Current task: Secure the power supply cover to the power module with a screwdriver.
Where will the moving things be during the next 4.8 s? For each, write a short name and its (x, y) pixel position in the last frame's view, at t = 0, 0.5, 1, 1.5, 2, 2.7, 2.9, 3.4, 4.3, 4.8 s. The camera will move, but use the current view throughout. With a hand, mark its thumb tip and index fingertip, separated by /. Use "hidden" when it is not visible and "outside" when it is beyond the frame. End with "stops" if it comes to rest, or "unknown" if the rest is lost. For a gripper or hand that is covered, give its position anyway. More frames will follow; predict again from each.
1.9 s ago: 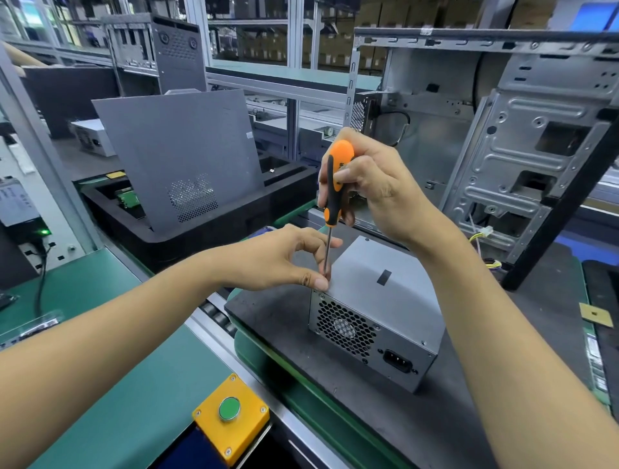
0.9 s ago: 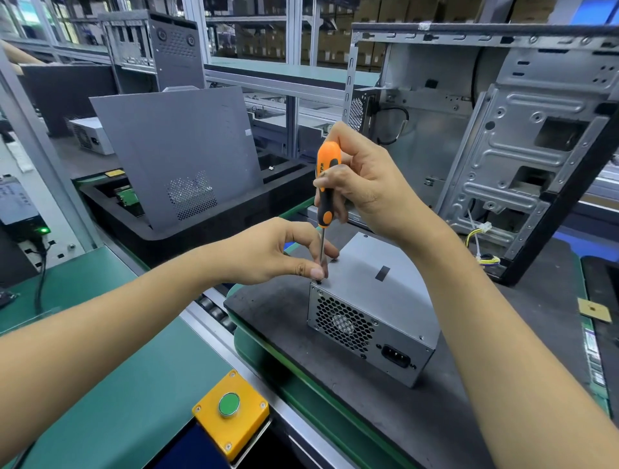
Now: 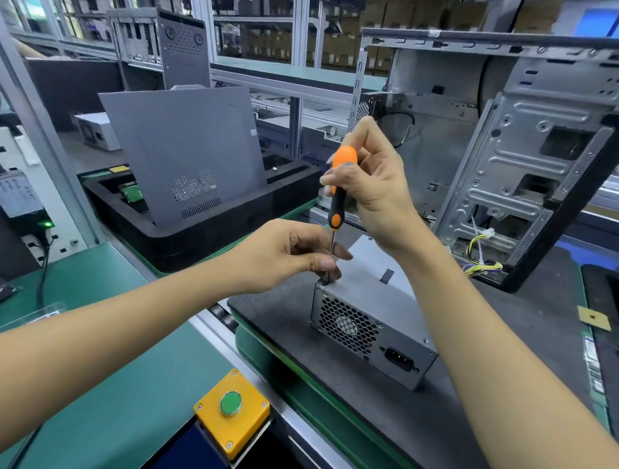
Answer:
small black screw: (325, 282) (325, 283) (325, 284) (323, 284) (325, 284) (323, 283) (323, 283) (322, 283) (320, 286) (314, 290)
left hand: (335, 260)/(348, 252) (337, 252)/(352, 246) (344, 205)/(351, 205) (346, 213)/(355, 207) (353, 215)/(360, 210) (342, 232)/(329, 221) (344, 227)/(339, 217) (326, 228)/(340, 215) (351, 254)/(342, 225) (342, 258)/(331, 250)
right hand: (323, 174)/(337, 164) (341, 168)/(318, 158) (342, 168)/(310, 157) (324, 165)/(329, 160) (327, 165)/(327, 165) (326, 170)/(329, 177) (334, 171)/(318, 177) (324, 164)/(320, 174) (362, 185)/(335, 189) (346, 186)/(322, 186)

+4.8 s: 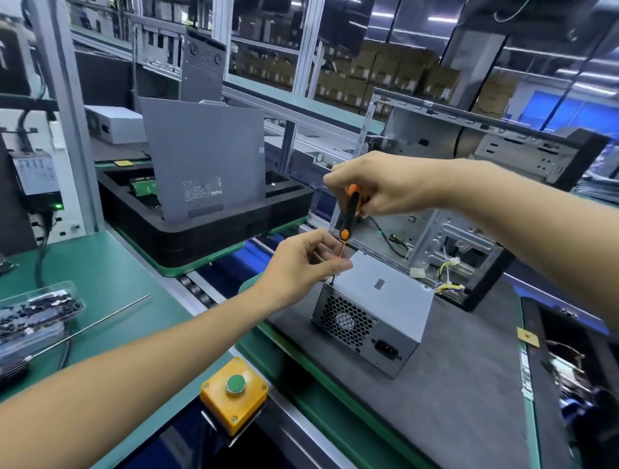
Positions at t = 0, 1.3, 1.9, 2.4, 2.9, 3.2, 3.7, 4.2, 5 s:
left hand: (351, 264)/(342, 257) (347, 258)/(351, 259) (364, 232)/(369, 247) (358, 236)/(361, 238) (364, 235)/(363, 236) (348, 228)/(362, 236) (363, 225)/(370, 232) (359, 223)/(367, 232) (352, 225)/(362, 239)
right hand: (363, 208)/(351, 205) (356, 211)/(367, 218) (359, 213)/(364, 205) (358, 216)/(364, 207) (357, 209)/(373, 202) (353, 209)/(348, 202) (356, 211)/(350, 201) (350, 208)/(359, 204) (351, 209)/(352, 204)

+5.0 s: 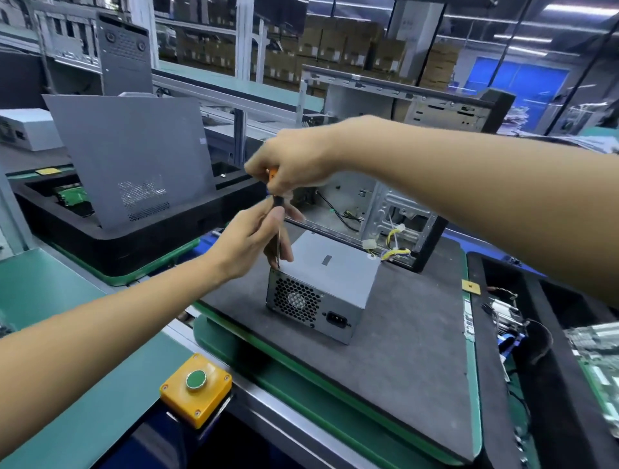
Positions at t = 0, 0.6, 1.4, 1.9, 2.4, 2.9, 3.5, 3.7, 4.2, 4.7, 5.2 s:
orange and black screwdriver: (278, 208) (487, 264) (499, 321) (499, 325) (499, 324) (500, 261) (401, 198) (395, 202) (387, 204) (372, 226) (370, 233)
left hand: (284, 205)/(298, 218) (473, 294)/(452, 285) (503, 425)/(509, 436) (501, 422)/(509, 433) (499, 417)/(507, 437) (495, 314)/(489, 309) (362, 276)/(359, 266) (363, 275)/(355, 266) (362, 276)/(355, 269) (360, 293)/(352, 284) (364, 300)/(353, 289)
right hand: (281, 190)/(279, 184) (500, 257)/(495, 251) (491, 304)/(501, 308) (488, 309)/(497, 315) (489, 307)/(496, 312) (493, 239)/(500, 248) (395, 174)/(405, 175) (391, 180)/(400, 180) (380, 185)/(387, 184) (365, 209)/(362, 204) (363, 221)/(362, 217)

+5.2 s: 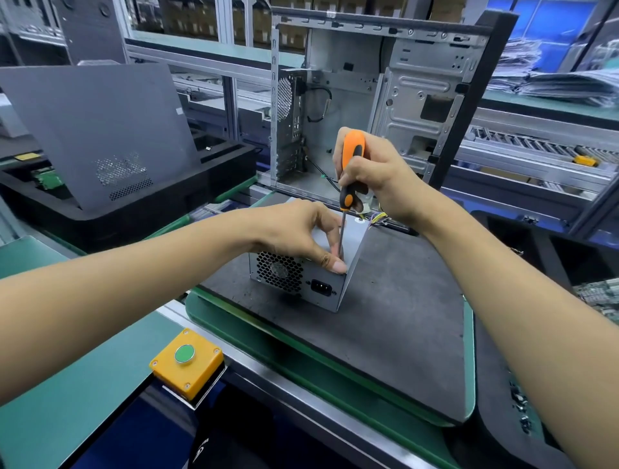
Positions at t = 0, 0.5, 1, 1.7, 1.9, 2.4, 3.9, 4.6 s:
left hand: (347, 267)/(337, 256) (346, 263)/(334, 257) (348, 241)/(347, 240) (347, 239)/(353, 233) (347, 237)/(356, 230) (349, 235)/(352, 231) (345, 231)/(352, 227) (346, 230)/(359, 226)
right hand: (340, 180)/(339, 175) (336, 175)/(337, 168) (339, 160)/(341, 157) (337, 166)/(335, 173) (337, 166)/(332, 167) (345, 163)/(358, 165) (345, 162)/(347, 166) (360, 165)/(353, 171)

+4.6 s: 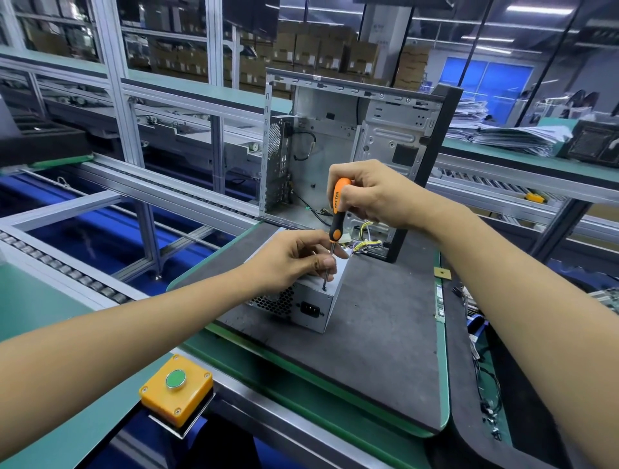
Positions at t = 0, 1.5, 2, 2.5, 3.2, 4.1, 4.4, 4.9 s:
left hand: (333, 257)/(344, 253) (332, 291)/(323, 280) (335, 281)/(324, 282) (330, 271)/(328, 277) (333, 262)/(345, 251) (332, 237)/(348, 236) (345, 244)/(341, 228) (350, 237)/(345, 225)
right hand: (344, 202)/(339, 207) (335, 202)/(320, 206) (342, 204)/(321, 197) (345, 205)/(319, 204) (340, 201)/(325, 196) (340, 205)/(329, 199) (330, 208)/(344, 204) (329, 206)/(343, 200)

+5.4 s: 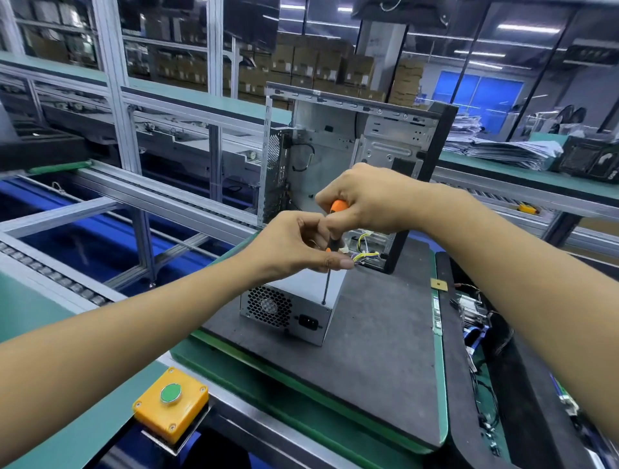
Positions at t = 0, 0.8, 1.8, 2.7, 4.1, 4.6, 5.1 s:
orange and black screwdriver: (333, 247) (333, 239) (330, 243) (370, 302) (342, 320) (211, 395) (64, 432)
left hand: (348, 262)/(336, 243) (334, 246)/(331, 236) (339, 258)/(327, 249) (369, 291)/(380, 288) (169, 397)/(198, 364) unknown
right hand: (323, 222)/(346, 219) (334, 222)/(337, 217) (334, 225)/(339, 214) (373, 327)/(371, 309) (348, 332)/(343, 318) (198, 402)/(189, 407) (79, 445)/(46, 448)

